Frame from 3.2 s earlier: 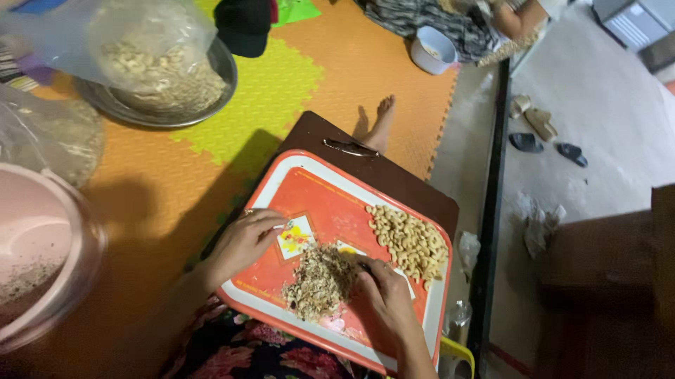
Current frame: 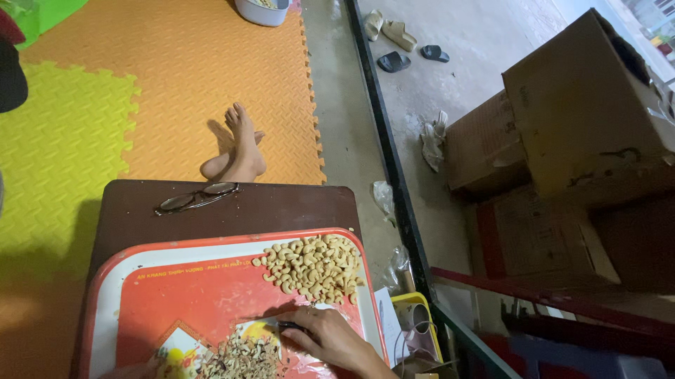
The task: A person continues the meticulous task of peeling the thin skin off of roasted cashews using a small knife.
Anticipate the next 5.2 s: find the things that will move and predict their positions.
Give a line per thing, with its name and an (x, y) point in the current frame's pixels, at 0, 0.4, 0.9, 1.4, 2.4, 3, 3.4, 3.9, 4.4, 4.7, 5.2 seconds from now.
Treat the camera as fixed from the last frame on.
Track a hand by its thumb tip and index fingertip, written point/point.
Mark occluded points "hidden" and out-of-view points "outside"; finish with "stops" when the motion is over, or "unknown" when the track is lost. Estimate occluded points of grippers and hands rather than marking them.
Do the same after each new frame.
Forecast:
small dark-handled knife: (283, 324) (283, 326) (280, 334) (278, 346) (266, 359) (273, 341) (275, 349) (265, 374) outside outside outside
left hand: outside/(152, 366) outside/(167, 358) outside/(169, 367) outside/(164, 372) outside outside outside outside outside outside outside
right hand: (287, 335)/(273, 323) (287, 338)/(276, 327) (287, 348)/(275, 333) (283, 362)/(270, 346) (268, 378)/(261, 371) (276, 359)/(269, 340) (277, 367)/(271, 347) outside outside outside outside

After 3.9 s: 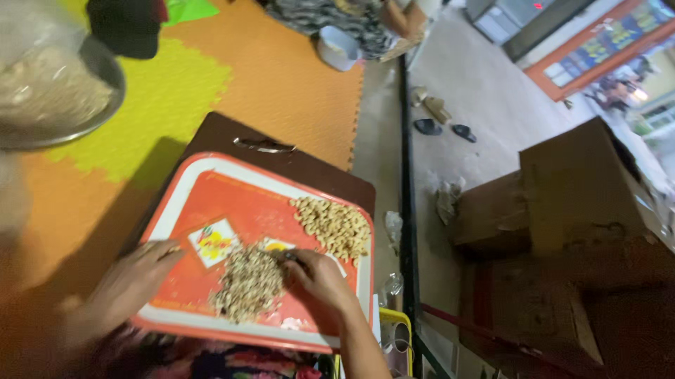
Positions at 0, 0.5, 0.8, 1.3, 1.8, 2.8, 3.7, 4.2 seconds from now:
small dark-handled knife: (289, 256) (287, 260) (275, 265) (260, 288) (262, 294) (245, 276) (255, 274) (245, 240)
left hand: (163, 278)/(182, 258) (167, 273)/(186, 259) (160, 278)/(181, 262) (183, 276)/(187, 276) (206, 269)/(206, 263) (200, 281)/(209, 271) (207, 268)/(212, 257) (208, 266)/(211, 258)
right hand: (288, 268)/(284, 272) (285, 272)/(281, 262) (278, 277)/(273, 266) (261, 301)/(251, 285) (267, 307)/(258, 291) (241, 297)/(235, 245) (250, 303)/(250, 250) (243, 257)/(247, 207)

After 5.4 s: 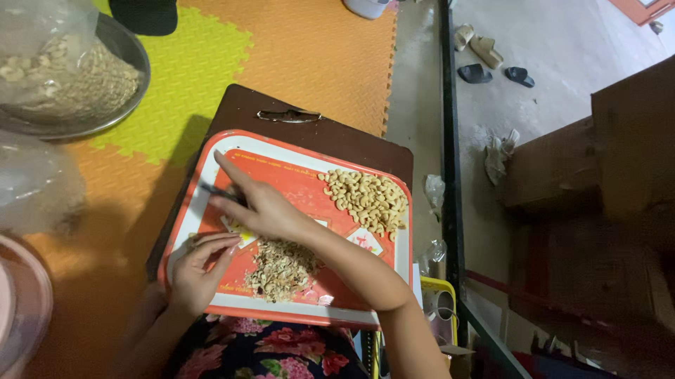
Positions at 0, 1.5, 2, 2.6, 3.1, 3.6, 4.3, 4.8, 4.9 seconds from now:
small dark-handled knife: (224, 194) (318, 232) (321, 240) (316, 242) (317, 246) (320, 239) (315, 242) (316, 237) (316, 237)
left hand: (235, 251)/(239, 244) (311, 234)/(313, 209) (307, 240)/(311, 216) (307, 248)/(313, 225) (308, 248)/(311, 220) (311, 239)/(315, 216) (307, 245)/(312, 220) (314, 242)/(313, 218) (316, 239)/(315, 216)
right hand: (217, 207)/(214, 158) (327, 244)/(321, 221) (328, 251)/(320, 231) (325, 251)/(313, 234) (325, 253)/(313, 235) (328, 249)/(318, 231) (323, 252)/(313, 233) (322, 247)/(315, 227) (320, 246)/(315, 225)

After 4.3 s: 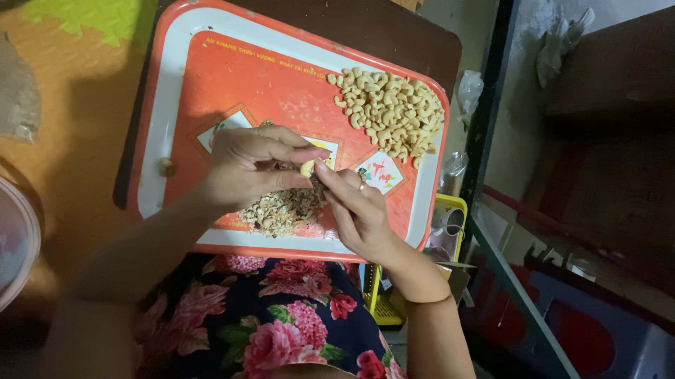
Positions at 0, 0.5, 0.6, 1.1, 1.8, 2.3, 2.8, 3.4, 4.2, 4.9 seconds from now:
single cashew: (308, 167) (312, 162) (312, 162) (306, 148) (309, 157) (308, 159) (306, 164) (308, 151) (307, 150) (310, 155)
left hand: (310, 188)/(316, 156) (318, 185)/(319, 152) (322, 181)/(321, 149) (307, 166)/(314, 139) (312, 179)/(320, 147) (306, 182)/(317, 151) (304, 185)/(311, 154) (308, 173)/(309, 139) (306, 174)/(309, 137) (307, 176)/(306, 147)
right hand: (330, 198)/(318, 173) (329, 188)/(321, 163) (326, 188)/(321, 162) (329, 195)/(319, 167) (327, 198)/(323, 170) (327, 196)/(323, 168) (328, 196)/(322, 162) (326, 186)/(313, 162) (325, 185)/(312, 156) (326, 188)/(317, 163)

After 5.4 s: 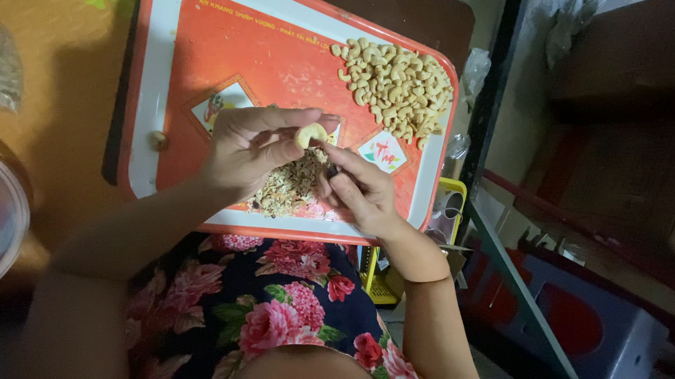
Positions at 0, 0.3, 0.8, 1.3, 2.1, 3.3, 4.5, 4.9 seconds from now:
small dark-handled knife: (331, 168) (331, 166) (331, 152) (331, 153) (347, 162) (339, 154) (330, 164) (341, 154)
single cashew: (310, 133) (320, 136) (318, 135) (319, 127) (324, 143) (322, 124) (315, 135) (313, 129)
left hand: (311, 154)/(323, 124) (316, 157)/(332, 130) (319, 159)/(324, 128) (321, 148)/(319, 118) (321, 149)/(331, 132) (315, 138)/(329, 117) (318, 157)/(311, 129) (311, 147)/(313, 118)
right hand: (333, 182)/(322, 153) (337, 179)/(347, 138) (338, 168)/(336, 141) (337, 156)/(325, 134) (339, 168)/(346, 143) (339, 170)/(338, 132) (343, 165)/(328, 145) (348, 169)/(339, 136)

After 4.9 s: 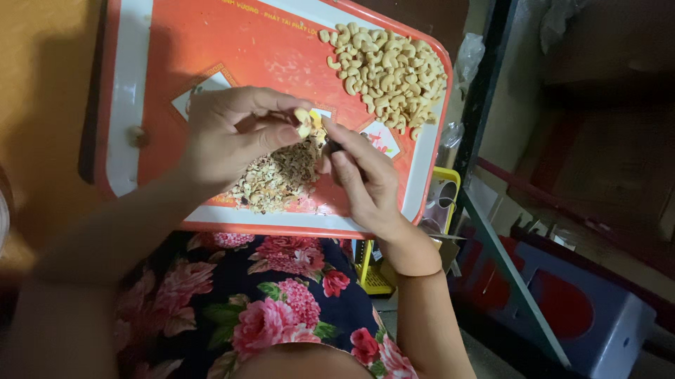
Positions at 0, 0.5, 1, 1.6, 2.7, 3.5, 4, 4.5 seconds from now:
left hand: (301, 139)/(302, 108) (305, 139)/(307, 100) (308, 148)/(316, 109) (304, 143)/(306, 126) (299, 123)/(302, 113) (298, 150)/(290, 138) (295, 129)/(286, 121) (293, 133)/(286, 101)
right hand: (340, 162)/(330, 128) (333, 162)/(334, 125) (332, 165)/(324, 128) (336, 159)/(323, 130) (330, 157)/(323, 117) (325, 163)/(314, 132) (330, 149)/(318, 117) (329, 165)/(324, 148)

